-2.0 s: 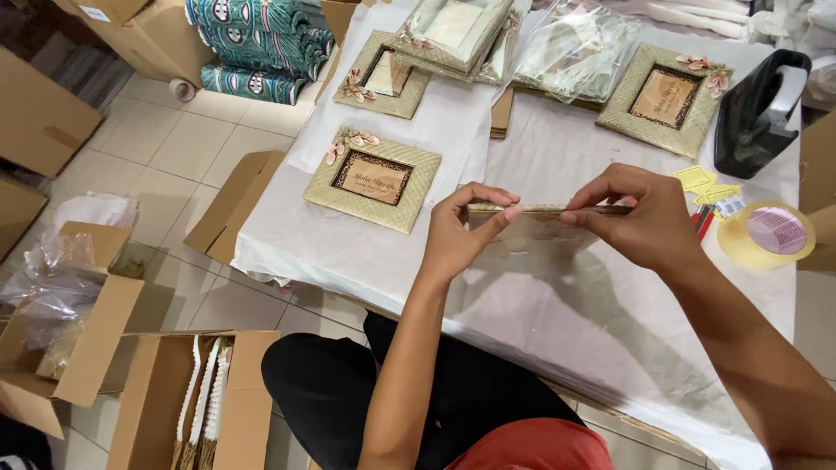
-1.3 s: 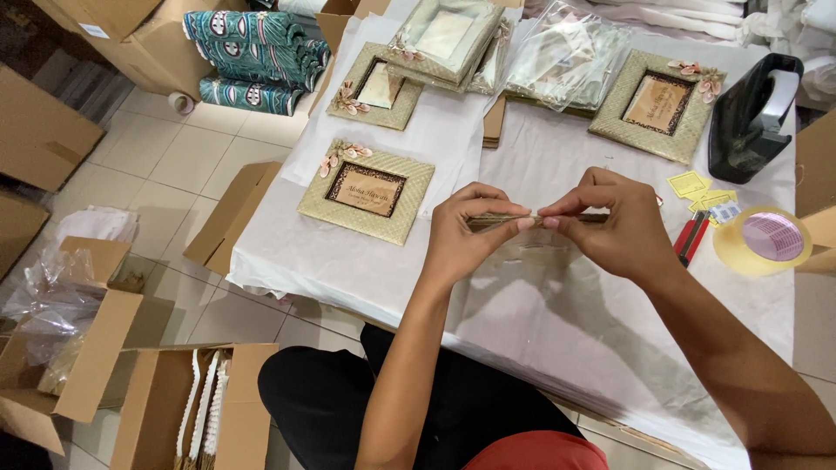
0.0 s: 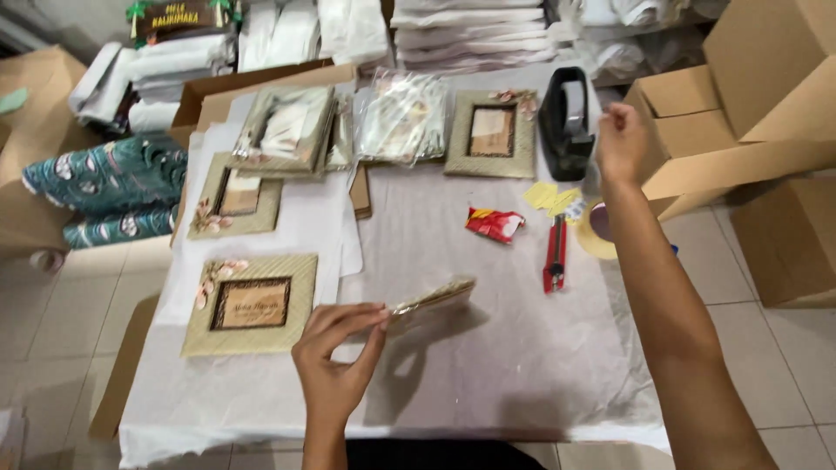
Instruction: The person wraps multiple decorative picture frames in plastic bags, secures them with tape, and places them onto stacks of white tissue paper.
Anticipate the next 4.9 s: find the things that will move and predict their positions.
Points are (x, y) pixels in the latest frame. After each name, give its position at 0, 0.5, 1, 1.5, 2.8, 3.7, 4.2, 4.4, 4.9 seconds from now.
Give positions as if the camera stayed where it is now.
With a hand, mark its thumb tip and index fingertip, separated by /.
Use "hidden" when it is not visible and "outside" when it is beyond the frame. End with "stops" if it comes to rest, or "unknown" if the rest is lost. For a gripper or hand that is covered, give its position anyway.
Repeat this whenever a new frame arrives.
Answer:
woven picture frame in clear plastic wrap: (405, 311) (410, 303) (406, 301) (401, 318) (375, 328) (381, 333) (395, 338) (402, 345) (422, 367)
small strip of clear tape: hidden (586, 117) (581, 145) (581, 143) (400, 310) (394, 317) hidden hidden hidden
left hand: (385, 321)/(387, 315) (388, 317)/(391, 313) (387, 316)/(390, 312) (387, 325)/(390, 321) (378, 324)/(377, 318) (376, 331)/(374, 330) (382, 344)/(383, 340) (391, 352)/(389, 348) (430, 434)/(430, 446)
right hand: (606, 118)/(609, 105) (586, 111)/(602, 106) (584, 146)/(581, 150) (584, 153)/(585, 152) (401, 319)/(409, 265) (412, 309)/(432, 289) (428, 323)/(419, 312) (434, 336)/(424, 317) (499, 349)/(484, 347)

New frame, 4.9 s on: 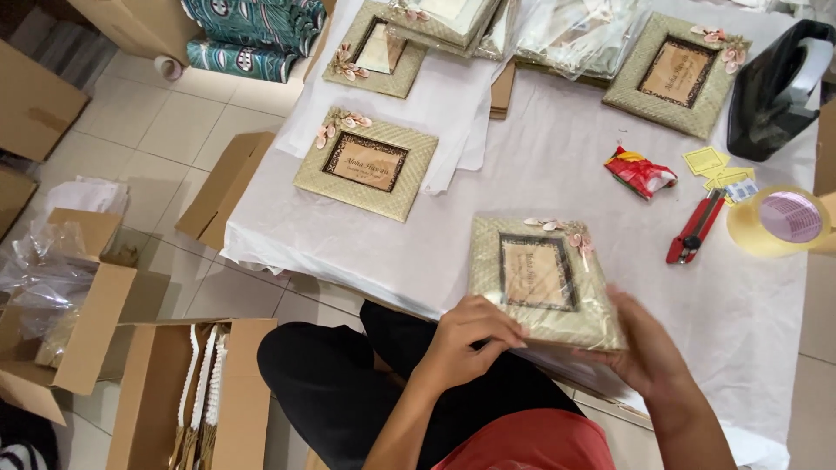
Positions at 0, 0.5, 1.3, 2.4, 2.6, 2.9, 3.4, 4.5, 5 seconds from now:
woven picture frame in clear plastic wrap: (539, 277) (520, 272) (493, 44) (450, 16) stops
pile of clear plastic bags: (577, 31) (577, 31) (577, 31) (599, 21) (604, 1) (598, 28) (608, 24) (595, 43) (594, 46)
left hand: (519, 338)/(520, 347) (465, 306)/(451, 277) (486, 228)/(473, 203) (489, 236)/(482, 214) (487, 234)/(479, 213) (487, 235)/(479, 213) (492, 233)/(480, 213) (507, 250)/(495, 220) (509, 247)/(497, 219)
right hand: (605, 296)/(584, 290) (561, 302)/(551, 293) (505, 108)/(517, 54) (608, 55)/(594, 52) (620, 31)/(632, 32) (636, 24)/(633, 25) (651, 25)/(660, 41) (609, 92)/(599, 57) (704, 267)/(729, 227)

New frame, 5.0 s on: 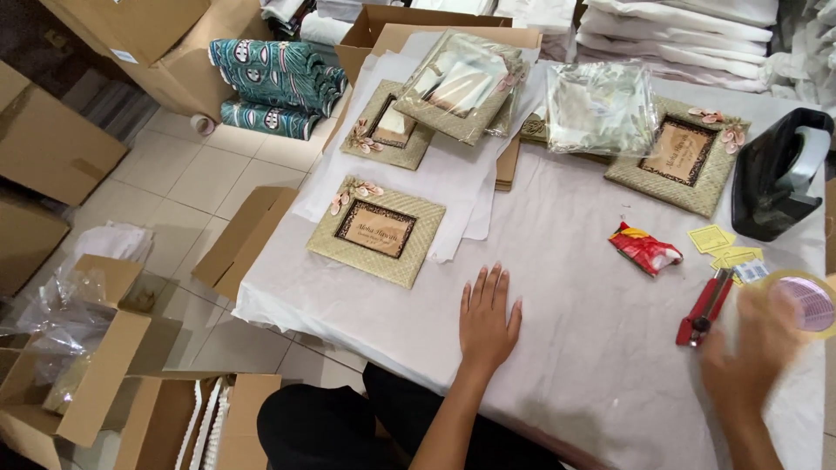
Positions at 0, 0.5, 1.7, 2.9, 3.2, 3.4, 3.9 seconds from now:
woven picture frame with pink flowers: (376, 230) (376, 230) (376, 230) (379, 243) (406, 267) (440, 283) (446, 279)
left hand: (518, 300)/(506, 272) (521, 304)/(508, 275) (525, 311)/(514, 281) (424, 292)/(391, 268) (447, 322)/(416, 299) (474, 347)/(448, 316) (425, 271)/(373, 250)

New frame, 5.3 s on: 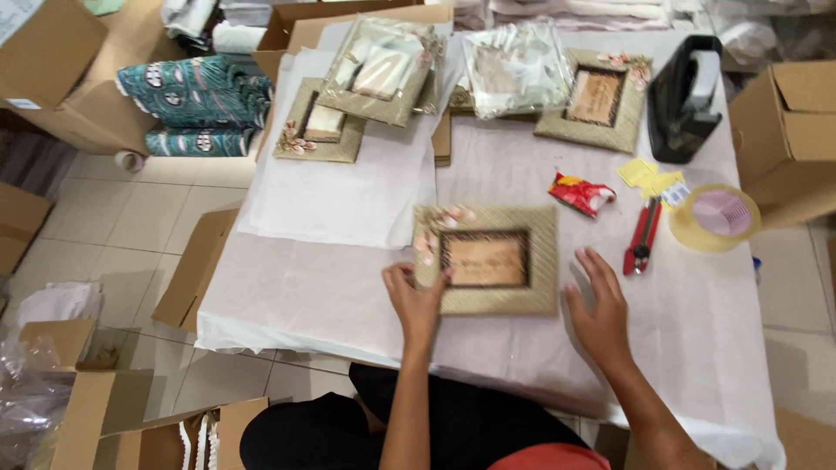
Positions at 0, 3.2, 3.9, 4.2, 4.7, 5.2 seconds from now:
woven picture frame with pink flowers: (486, 258) (492, 263) (492, 263) (492, 263) (494, 262) (542, 303)
clear plastic bag with barcode label: hidden (707, 318) (488, 226) (458, 239) (434, 244) (408, 233)
left hand: (453, 274)/(416, 272) (439, 271)/(422, 258) (492, 313)/(462, 272) (446, 298)/(441, 276) (415, 304)/(414, 281) (397, 290)/(390, 265)
right hand: (569, 287)/(577, 253) (714, 333)/(711, 319) (517, 273)/(519, 262) (517, 292)/(520, 282) (519, 288)/(553, 257) (600, 334)/(601, 307)

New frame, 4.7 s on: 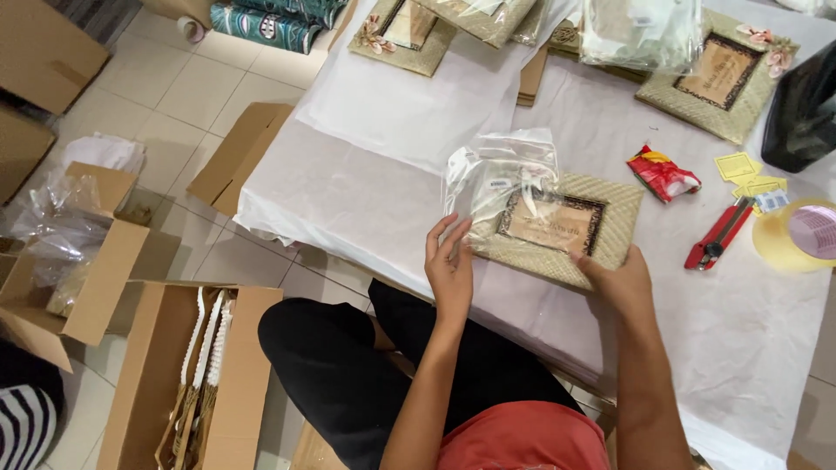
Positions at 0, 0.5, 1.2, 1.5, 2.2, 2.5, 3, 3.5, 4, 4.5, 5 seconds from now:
woven picture frame with pink flowers: (554, 222) (598, 275) (586, 318) (587, 305) (624, 304) (621, 303) (608, 312) (633, 306) (613, 330) (620, 308) (628, 288)
clear plastic bag with barcode label: (502, 183) (489, 157) (451, 156) (410, 168) (527, 175) (532, 168) (522, 182) (513, 181) (541, 175) stops
left hand: (462, 240)/(468, 217) (458, 216)/(459, 188) (438, 220)/(435, 205) (427, 217)/(432, 213) (533, 238)/(502, 245) (500, 227)/(491, 193) (498, 226)/(491, 195) (464, 227)/(476, 205) (510, 230)/(510, 210) (520, 235)/(520, 213) (531, 248)/(519, 238)
right hand: (570, 255)/(615, 235) (650, 323)/(655, 297) (640, 377)/(641, 333) (638, 369)/(641, 320) (674, 368)/(677, 334) (663, 366)/(668, 334) (644, 375)/(638, 341) (669, 379)/(672, 329) (674, 402)/(659, 355) (670, 378)/(665, 324) (664, 359)/(666, 311)

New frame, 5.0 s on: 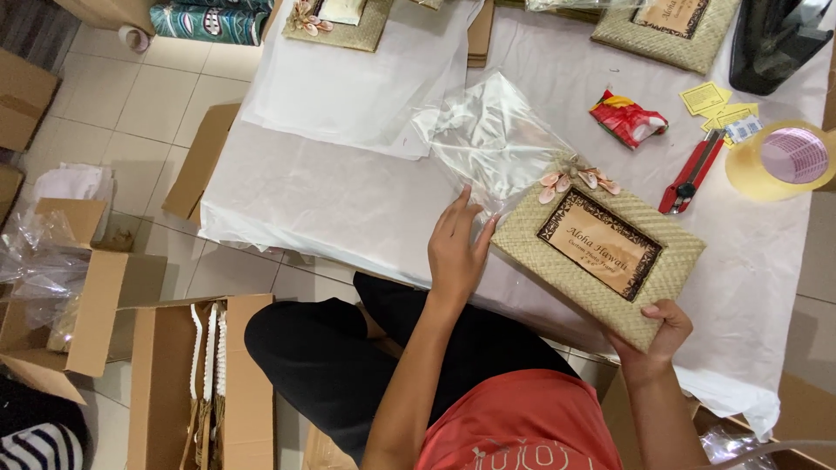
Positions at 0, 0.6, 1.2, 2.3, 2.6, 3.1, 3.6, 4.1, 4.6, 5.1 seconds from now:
woven picture frame with pink flowers: (600, 244) (590, 242) (589, 240) (584, 238) (587, 233) (571, 226) (565, 212) (573, 215) stops
clear plastic bag with barcode label: (491, 138) (480, 140) (483, 133) (467, 115) (474, 99) (523, 78) (562, 48) (633, 73) (635, 74) (644, 75)
left hand: (495, 218)/(482, 209) (484, 222)/(483, 213) (469, 226)/(468, 213) (463, 232)/(462, 220) (460, 231)/(463, 218) (469, 214)/(456, 203) (495, 204)/(480, 191) (513, 209)/(482, 176) (509, 204)/(490, 191) (492, 185)/(480, 162)
right hand: (644, 310)/(644, 260) (635, 305)/(629, 241) (632, 317)/(627, 256) (613, 311)/(620, 261) (607, 312)/(609, 294) (564, 294)/(569, 255) (628, 242)/(621, 240) (731, 140)/(709, 129) (712, 157)/(701, 132) (710, 162)/(708, 146)

